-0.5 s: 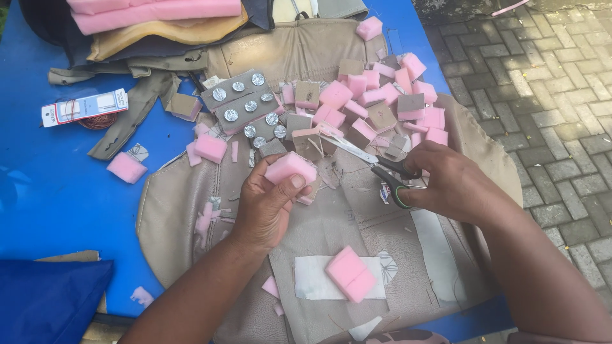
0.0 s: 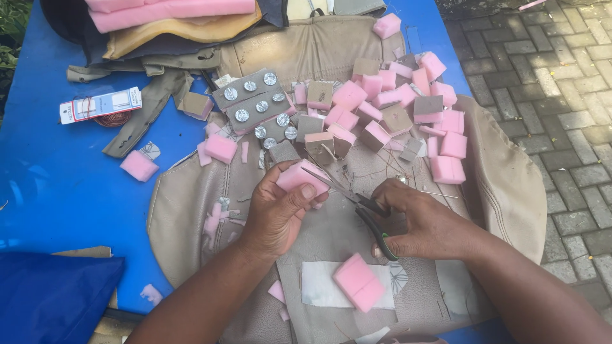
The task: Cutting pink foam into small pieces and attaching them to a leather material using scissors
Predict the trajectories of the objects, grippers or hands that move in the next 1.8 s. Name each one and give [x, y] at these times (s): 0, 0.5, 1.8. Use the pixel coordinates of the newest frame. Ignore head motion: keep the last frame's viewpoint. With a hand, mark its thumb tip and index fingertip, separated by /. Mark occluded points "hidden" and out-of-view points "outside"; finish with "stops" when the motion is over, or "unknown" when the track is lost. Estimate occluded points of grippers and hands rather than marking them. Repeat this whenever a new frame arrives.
small pink foam block: [302, 179] [309, 185] [310, 190]
left hand: [313, 189]/[304, 167] [320, 196]/[313, 173] [319, 198]/[314, 178]
right hand: [368, 248]/[377, 218] [367, 252]/[378, 218] [354, 255]/[374, 230]

